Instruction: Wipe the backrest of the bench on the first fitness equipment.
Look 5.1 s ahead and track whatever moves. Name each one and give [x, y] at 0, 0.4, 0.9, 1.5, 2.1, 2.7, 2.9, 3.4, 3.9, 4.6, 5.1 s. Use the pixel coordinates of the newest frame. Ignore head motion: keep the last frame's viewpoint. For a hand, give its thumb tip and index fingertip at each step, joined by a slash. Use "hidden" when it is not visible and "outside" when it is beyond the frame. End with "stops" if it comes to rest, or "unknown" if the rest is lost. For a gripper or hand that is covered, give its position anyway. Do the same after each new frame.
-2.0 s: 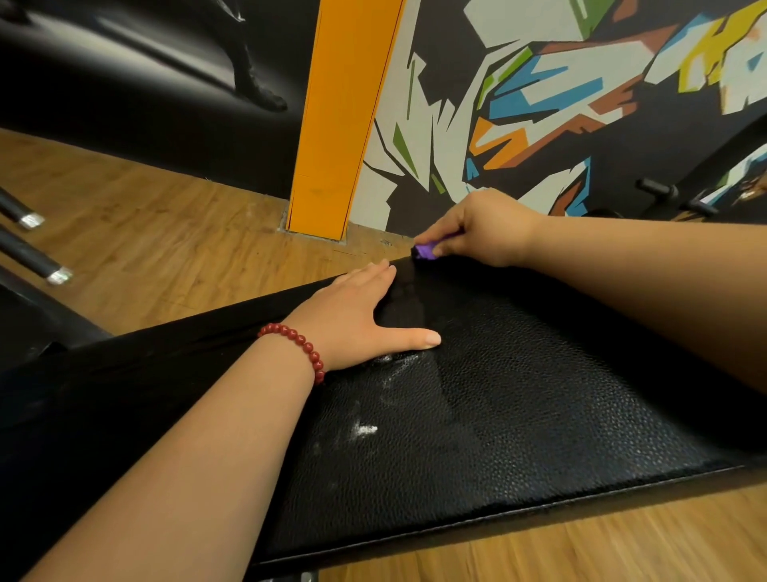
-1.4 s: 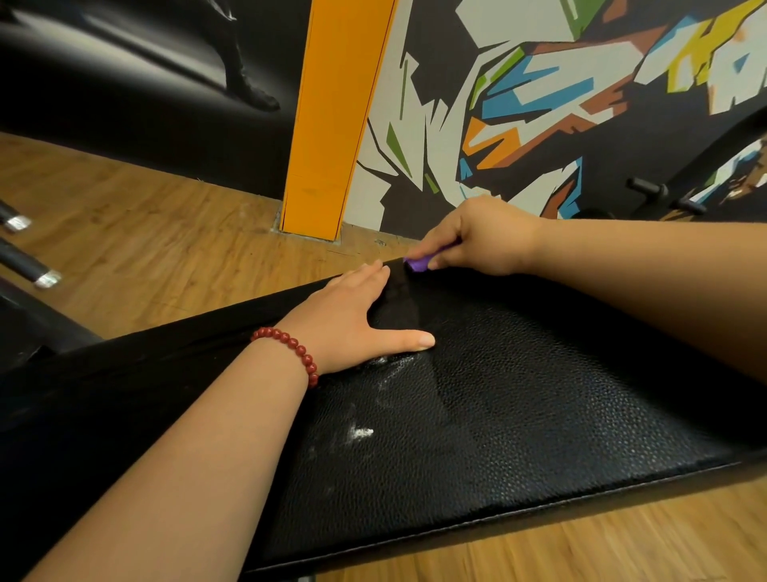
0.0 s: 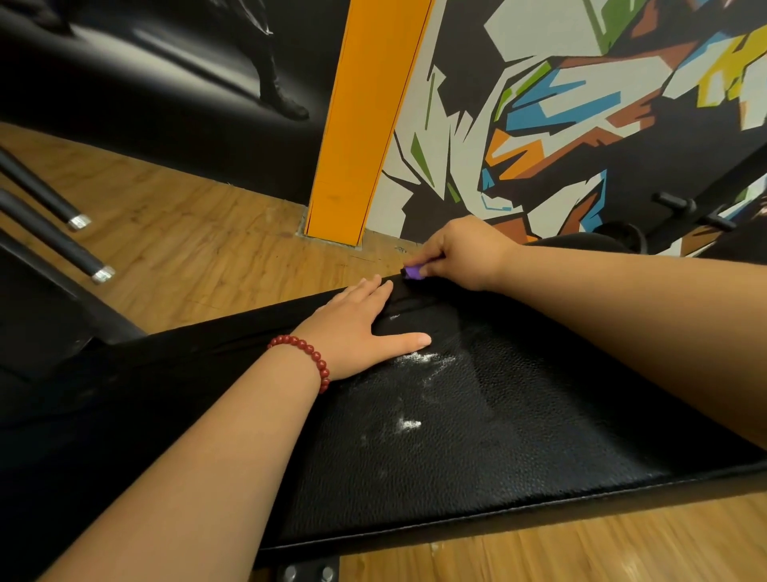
small purple scrubbing sponge: [413, 272] [419, 296] [418, 307] [414, 339] [418, 357] [421, 358] [419, 355] [430, 370] [432, 387] [444, 481] [427, 470]
left hand: [428, 341]/[394, 282] [429, 342]/[393, 281] [423, 344]/[391, 287] [409, 371]/[384, 298] [400, 374]/[380, 307] [397, 381]/[383, 315] [393, 387]/[380, 319] [391, 412]/[379, 335] [390, 429]/[375, 349] [401, 464]/[373, 360] [401, 464]/[370, 361]
right hand: [417, 271]/[405, 258] [424, 295]/[408, 283] [425, 309]/[406, 298] [422, 341]/[400, 327] [426, 357]/[401, 342] [428, 357]/[406, 340] [424, 357]/[405, 340] [440, 373]/[413, 353] [443, 389]/[414, 367] [458, 481]/[419, 455] [440, 461]/[404, 435]

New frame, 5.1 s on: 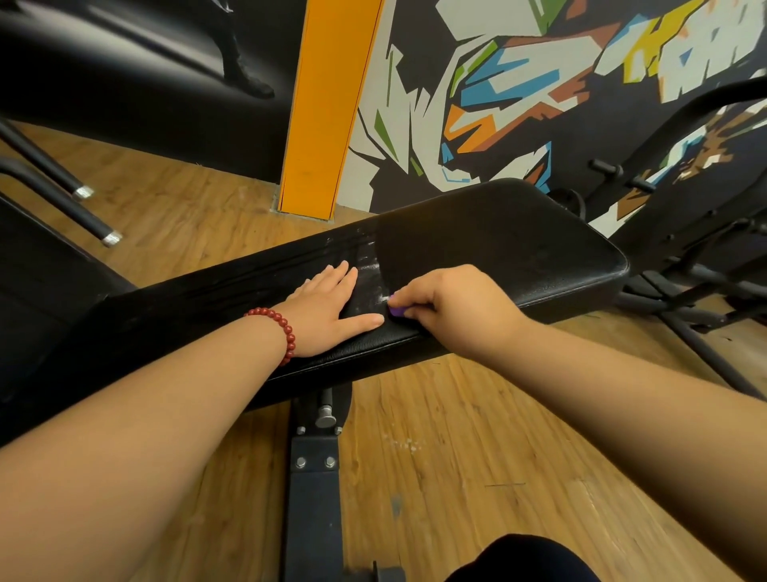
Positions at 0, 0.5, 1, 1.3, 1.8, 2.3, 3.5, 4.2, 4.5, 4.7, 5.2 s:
small purple scrubbing sponge: [397, 311] [405, 303] [399, 312] [404, 308] [405, 315] [405, 323] [384, 328] [374, 332] [393, 326] [354, 335] [350, 334]
left hand: [381, 316]/[356, 265] [374, 318]/[352, 273] [373, 320]/[351, 275] [373, 319]/[352, 274] [373, 319]/[352, 274] [373, 318]/[352, 274] [337, 324]/[328, 282] [336, 322]/[327, 285] [335, 321]/[327, 285] [331, 318]/[327, 283] [333, 313]/[328, 277]
right hand: [404, 302]/[382, 294] [419, 299]/[400, 291] [410, 315]/[395, 307] [420, 299]/[398, 289] [406, 331]/[371, 306] [422, 322]/[386, 306] [393, 325]/[366, 312] [386, 329]/[354, 316] [404, 324]/[375, 312] [363, 333]/[333, 323] [357, 330]/[331, 320]

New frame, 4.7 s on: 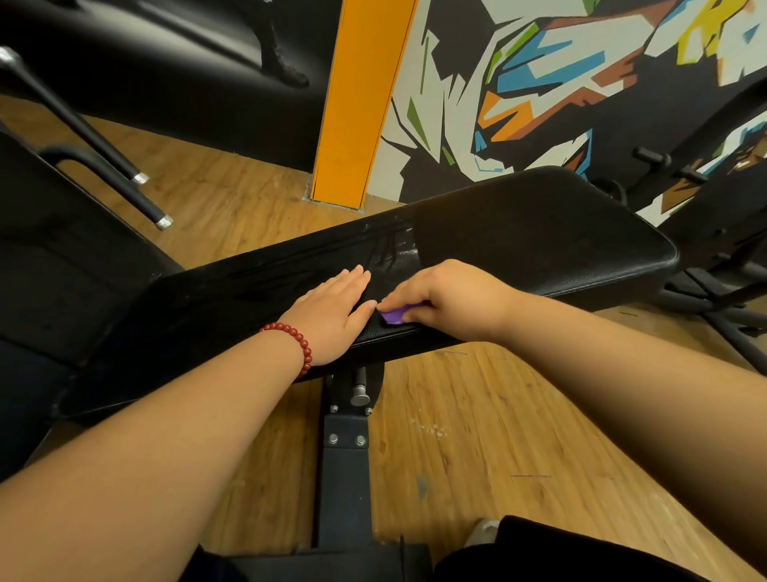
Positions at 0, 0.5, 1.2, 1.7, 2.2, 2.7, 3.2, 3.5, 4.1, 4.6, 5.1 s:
small purple scrubbing sponge: [394, 316] [390, 314] [402, 310] [399, 321] [402, 301] [402, 293] [399, 282] [394, 260] [391, 251] [394, 237] [388, 232]
left hand: [372, 300]/[368, 266] [373, 295]/[369, 261] [372, 288]/[369, 256] [371, 288]/[369, 258] [370, 286]/[369, 257] [372, 285]/[370, 254] [371, 274]/[368, 243] [370, 272]/[369, 243] [371, 272]/[368, 241] [369, 265]/[370, 237] [369, 263]/[370, 239]
right hand: [403, 314]/[375, 303] [398, 311]/[373, 300] [410, 309]/[386, 298] [406, 317]/[384, 310] [408, 298]/[386, 289] [408, 293]/[393, 288] [404, 283]/[391, 278] [398, 263]/[388, 258] [396, 252]/[386, 246] [398, 239]/[391, 234] [390, 233]/[384, 227]

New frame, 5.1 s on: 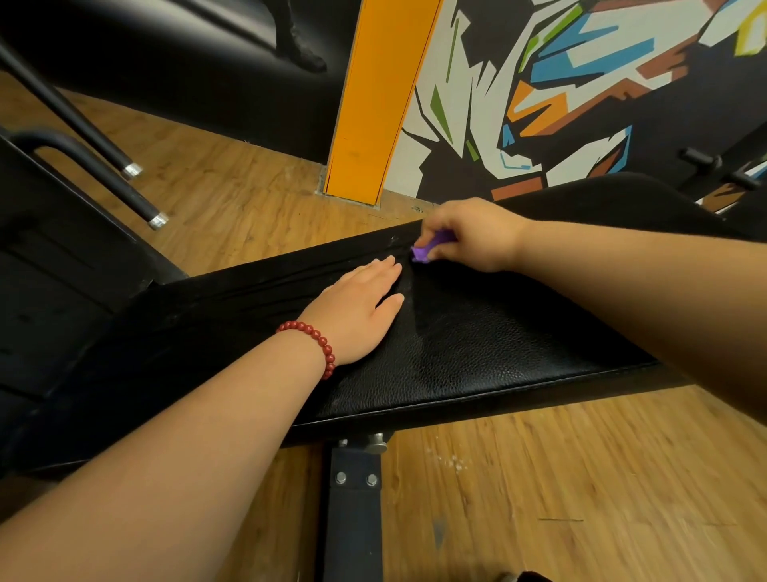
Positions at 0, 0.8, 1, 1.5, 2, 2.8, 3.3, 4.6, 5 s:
small purple scrubbing sponge: [423, 251] [427, 283] [420, 252] [418, 245] [419, 235] [413, 219] [411, 230] [384, 239] [386, 270]
left hand: [399, 292]/[400, 258] [399, 289]/[395, 252] [402, 286]/[396, 251] [392, 277]/[385, 243] [393, 272]/[384, 240] [395, 269]/[384, 237] [367, 275]/[351, 244] stops
right hand: [426, 253]/[418, 245] [432, 288]/[420, 278] [423, 258]/[416, 251] [423, 248]/[414, 243] [424, 238]/[418, 234] [415, 221]/[412, 214] [415, 231]/[400, 222] [389, 236]/[372, 227] [389, 270]/[369, 262]

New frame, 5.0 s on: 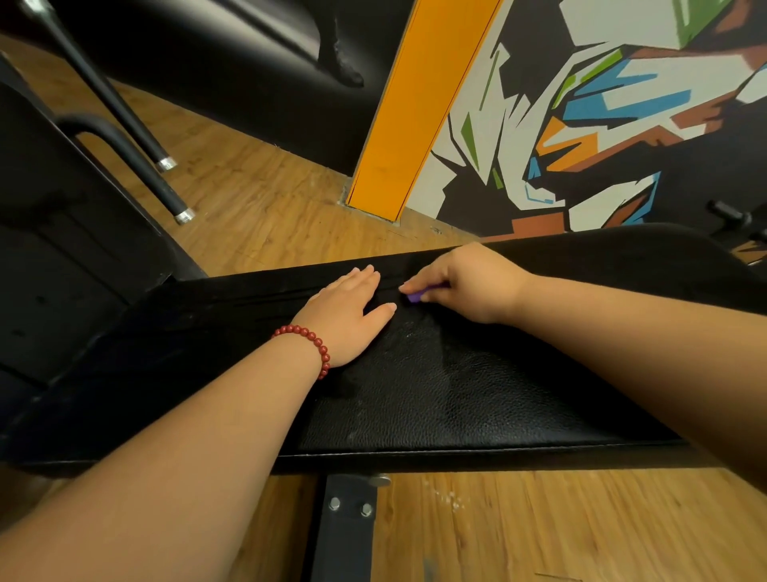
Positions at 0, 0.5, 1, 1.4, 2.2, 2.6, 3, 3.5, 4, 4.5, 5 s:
small purple scrubbing sponge: [415, 296] [413, 318] [415, 343] [418, 372] [409, 349] [409, 363] [411, 400] [383, 420] [378, 415] [373, 403] [375, 367]
left hand: [393, 302]/[379, 266] [392, 306]/[380, 267] [384, 316]/[379, 276] [381, 323]/[378, 281] [380, 328]/[376, 287] [379, 329]/[375, 289] [378, 334]/[375, 293] [363, 351]/[363, 304] [361, 357]/[361, 309] [362, 354]/[362, 306] [359, 348]/[363, 304]
right hand: [418, 297]/[398, 286] [417, 319]/[395, 306] [423, 343]/[396, 328] [428, 368]/[398, 355] [414, 345]/[388, 329] [413, 364]/[384, 344] [419, 399]/[380, 373] [387, 422]/[363, 403] [381, 421]/[366, 402] [376, 409]/[363, 394] [373, 377]/[365, 362]

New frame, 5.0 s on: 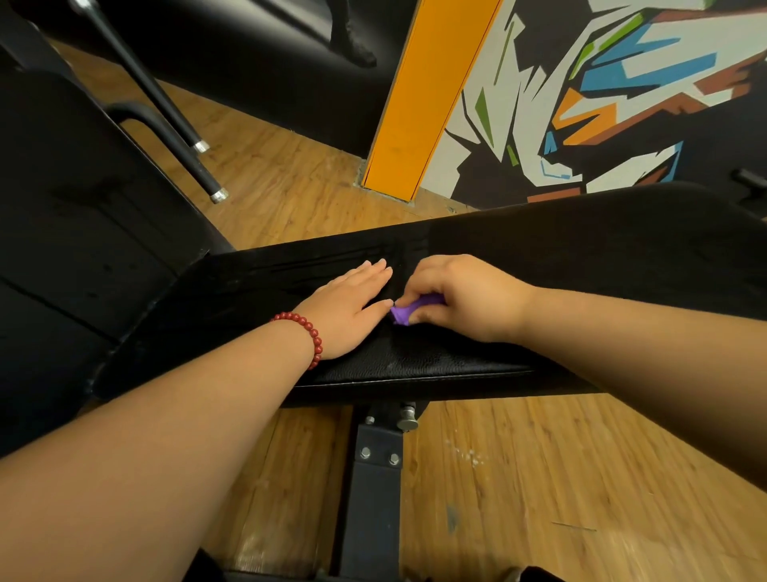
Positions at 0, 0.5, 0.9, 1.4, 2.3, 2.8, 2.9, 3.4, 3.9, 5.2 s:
small purple scrubbing sponge: [406, 311] [412, 292] [411, 297] [409, 285] [408, 264] [410, 253] [408, 254] [408, 246] [412, 235] [405, 226]
left hand: [390, 298]/[392, 262] [385, 292]/[392, 259] [384, 291]/[393, 259] [382, 289]/[392, 258] [381, 279]/[387, 250] [386, 277]/[389, 246] [387, 275]/[390, 245] [385, 269]/[387, 240] [385, 265]/[384, 236] [383, 257]/[381, 234]
right hand: [405, 319]/[398, 308] [412, 298]/[404, 290] [410, 302]/[403, 292] [408, 292]/[400, 282] [407, 270]/[397, 261] [409, 259]/[402, 252] [406, 259]/[400, 252] [408, 251]/[402, 245] [411, 238]/[408, 231] [403, 229]/[403, 224]

